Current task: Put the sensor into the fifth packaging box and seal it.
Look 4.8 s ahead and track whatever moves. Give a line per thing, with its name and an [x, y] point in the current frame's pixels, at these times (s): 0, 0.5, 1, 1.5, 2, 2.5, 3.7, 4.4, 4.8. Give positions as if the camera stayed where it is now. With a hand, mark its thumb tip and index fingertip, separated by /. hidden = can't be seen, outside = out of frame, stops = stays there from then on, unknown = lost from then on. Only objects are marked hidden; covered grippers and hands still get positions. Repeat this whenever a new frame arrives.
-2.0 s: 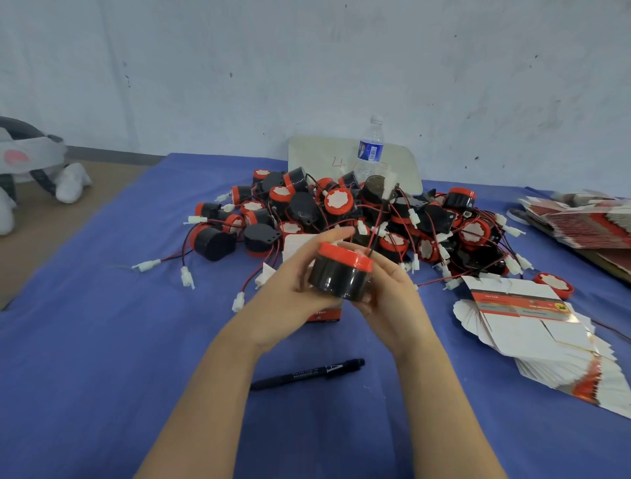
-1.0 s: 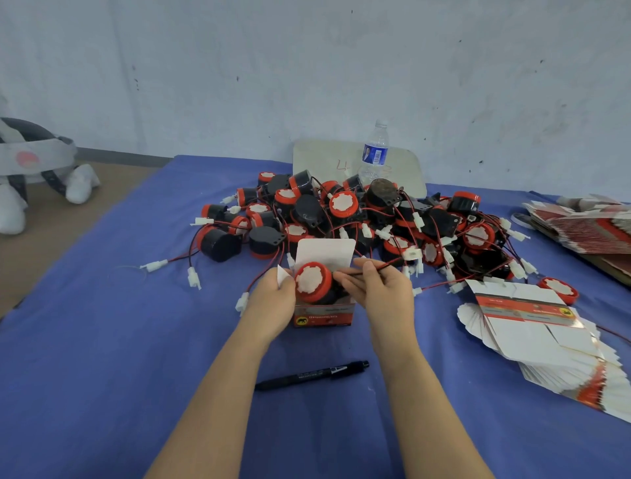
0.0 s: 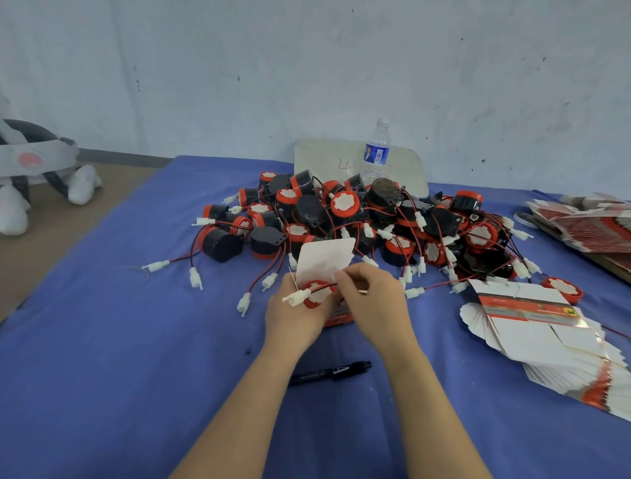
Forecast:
red and white packaging box: [333, 309] [334, 309] [339, 309] [342, 312] [338, 313] [340, 311] [344, 313] stops
left hand: [339, 288]/[316, 277] [340, 291]/[317, 280] [337, 292]/[317, 282] [339, 292]/[319, 283] [337, 290]/[317, 286] [342, 286]/[317, 289] stops
right hand: [338, 273]/[333, 278] [335, 281]/[329, 295] [371, 285]/[359, 288] [352, 274]/[349, 272] [361, 296]/[356, 301] [372, 303]/[346, 301] [359, 280]/[345, 263] [379, 286]/[359, 286] [362, 289]/[361, 306]

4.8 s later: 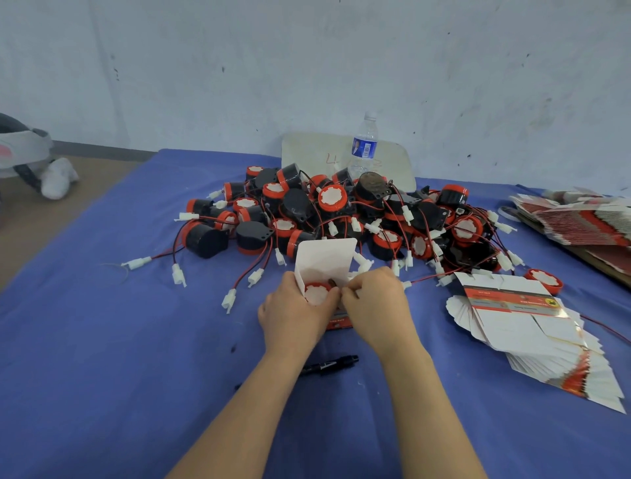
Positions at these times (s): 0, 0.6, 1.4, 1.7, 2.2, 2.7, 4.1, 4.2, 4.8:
left hand: [336, 283]/[308, 286] [330, 281]/[305, 285] [341, 279]/[307, 284] [343, 283]/[306, 281] [341, 286]/[308, 280] [342, 290]/[309, 280] [327, 288]/[315, 270] [320, 280]/[318, 268] [315, 283]/[315, 269]
right hand: [350, 283]/[348, 301] [365, 285]/[355, 251] [356, 281]/[344, 275] [347, 274]/[343, 273] [342, 280]/[346, 275] [357, 293]/[341, 297] [352, 289]/[334, 294] [350, 293]/[339, 302] [379, 269]/[380, 258]

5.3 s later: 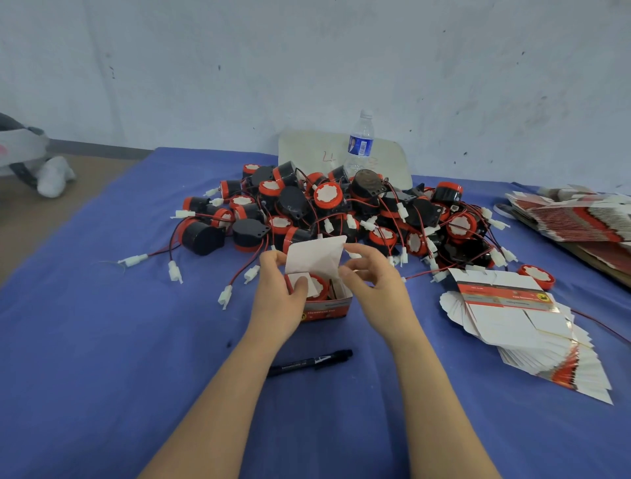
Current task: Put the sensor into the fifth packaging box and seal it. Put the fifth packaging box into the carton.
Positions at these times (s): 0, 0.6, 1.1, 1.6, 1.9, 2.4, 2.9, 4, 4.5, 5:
left hand: [303, 275]/[291, 256] [305, 275]/[305, 256] [330, 297]/[328, 277] [320, 286]/[322, 268] [315, 279]/[321, 272] [309, 282]/[325, 271] [307, 281]/[324, 269] unknown
right hand: [341, 266]/[340, 249] [325, 281]/[338, 258] [330, 295]/[325, 269] [326, 295]/[322, 270] [326, 289]/[322, 271] [329, 290]/[322, 271] [333, 286]/[335, 265] unknown

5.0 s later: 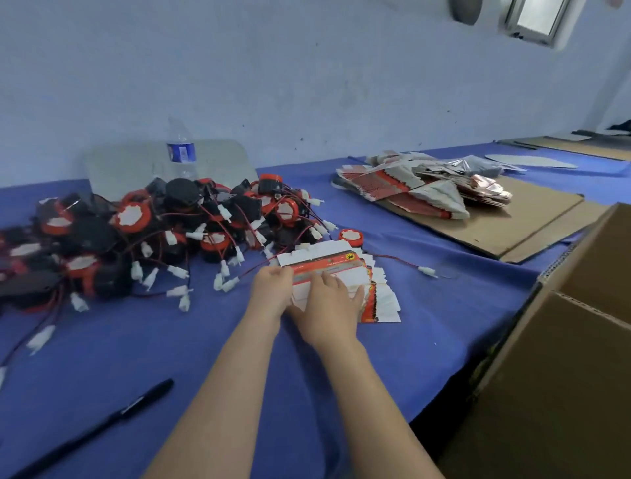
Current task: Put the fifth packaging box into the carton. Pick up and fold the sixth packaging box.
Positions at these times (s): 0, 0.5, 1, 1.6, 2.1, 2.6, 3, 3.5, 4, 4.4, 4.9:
red and white packaging box: [320, 270] [306, 262] [185, 243] [86, 293] [109, 289] [99, 295] [110, 299] [111, 308] [116, 317] [119, 317] [122, 317]
left hand: [286, 274]/[295, 279] [283, 246]/[296, 260] [143, 246]/[141, 236] [80, 305]/[41, 274] [102, 312]/[59, 278] [77, 311]/[39, 256] [94, 309]/[61, 305] [89, 307]/[99, 295] [81, 309]/[85, 286] [105, 320]/[90, 289] [99, 324]/[80, 290]
right hand: [288, 296]/[313, 270] [310, 270]/[323, 243] [204, 252]/[214, 214] [99, 291]/[105, 246] [123, 282]/[130, 263] [107, 297]/[126, 235] [105, 304]/[118, 278] [100, 299]/[120, 310] [124, 340]/[98, 309] [137, 305]/[90, 291] [151, 304]/[110, 295]

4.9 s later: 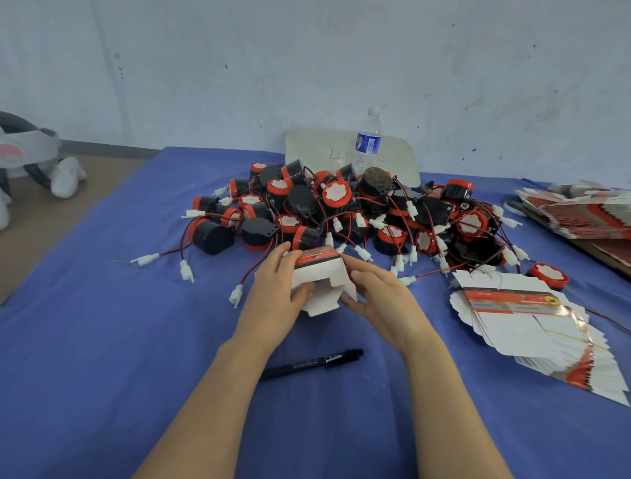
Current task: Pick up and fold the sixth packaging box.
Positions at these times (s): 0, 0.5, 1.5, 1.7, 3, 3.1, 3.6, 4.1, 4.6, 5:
red and white packaging box: [320, 278] [319, 279] [315, 256] [324, 260] [324, 268] [324, 269] [325, 250] [321, 258] [310, 283] [329, 273]
left hand: [308, 277]/[299, 245] [307, 277]/[288, 230] [294, 259]/[286, 226] [312, 253]/[304, 228] [310, 272]/[304, 247] [311, 271]/[304, 249] [325, 267]/[302, 225] [309, 262]/[302, 227] [299, 264]/[305, 254] [310, 273]/[303, 254]
right hand: [354, 276]/[331, 257] [323, 287]/[334, 248] [327, 264]/[337, 243] [334, 261]/[342, 247] [329, 269]/[345, 253] [329, 269]/[344, 254] [331, 265]/[345, 233] [327, 277]/[348, 236] [318, 277]/[310, 266] [354, 275]/[359, 241]

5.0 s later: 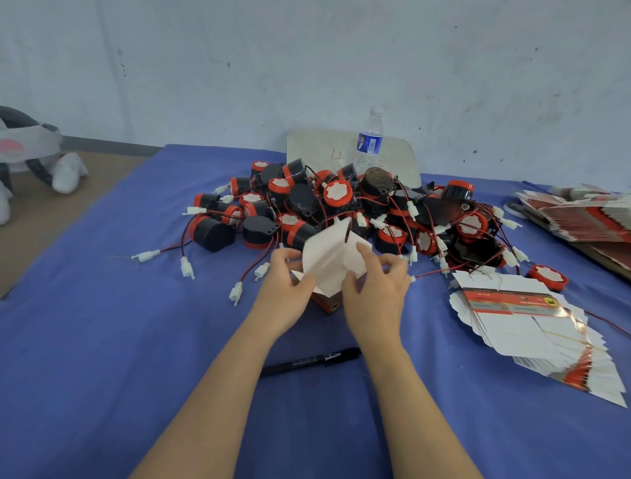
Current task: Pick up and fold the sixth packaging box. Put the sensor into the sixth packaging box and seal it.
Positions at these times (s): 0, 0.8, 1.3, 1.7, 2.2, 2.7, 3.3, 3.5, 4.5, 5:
red and white packaging box: [329, 272] [319, 281] [284, 299] [258, 282] [265, 276] [309, 286] [304, 289] [304, 294] [324, 300] [315, 293]
red and black round sensor with wire: [301, 234] [301, 234] [301, 234] [300, 233] [340, 224] [385, 221] [307, 266] [309, 272] [313, 289] [303, 279]
left hand: [310, 271]/[304, 252] [301, 270]/[275, 268] [259, 269]/[251, 258] [224, 261]/[218, 252] [230, 245]/[227, 245] [262, 262]/[270, 255] [276, 263]/[290, 261] [283, 267]/[293, 261] [312, 278]/[287, 250] [299, 270]/[269, 243]
right hand: [354, 274]/[359, 240] [342, 280]/[340, 294] [328, 264]/[327, 280] [300, 243]/[316, 208] [330, 223]/[353, 213] [389, 217]/[397, 208] [291, 258]/[323, 254] [305, 265]/[323, 264] [376, 241]/[380, 235] [351, 243]/[348, 248]

